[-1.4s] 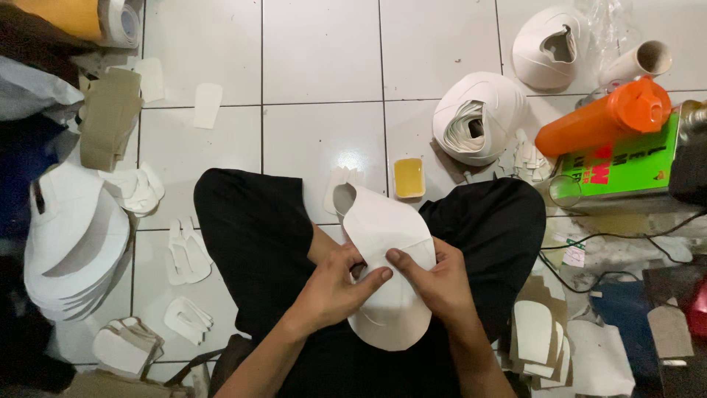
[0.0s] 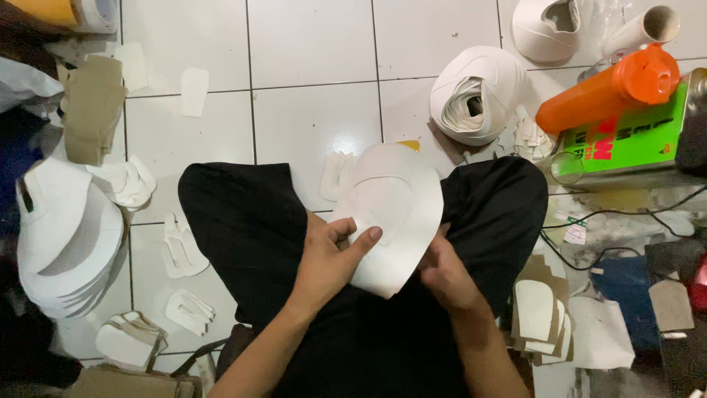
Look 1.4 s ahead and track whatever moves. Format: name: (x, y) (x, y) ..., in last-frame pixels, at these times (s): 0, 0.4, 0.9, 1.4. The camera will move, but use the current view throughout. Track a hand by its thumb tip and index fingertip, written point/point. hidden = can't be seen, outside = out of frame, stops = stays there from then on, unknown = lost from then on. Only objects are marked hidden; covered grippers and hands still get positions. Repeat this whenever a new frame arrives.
white shoe upper: (389, 219) (407, 222) (411, 218) (413, 199)
left hand: (378, 238)/(358, 256) (388, 256)/(380, 257) (388, 258)/(395, 237) (373, 241)/(377, 253)
right hand: (419, 282)/(400, 222) (391, 248)/(406, 225) (399, 233)/(408, 218) (413, 224)/(415, 203)

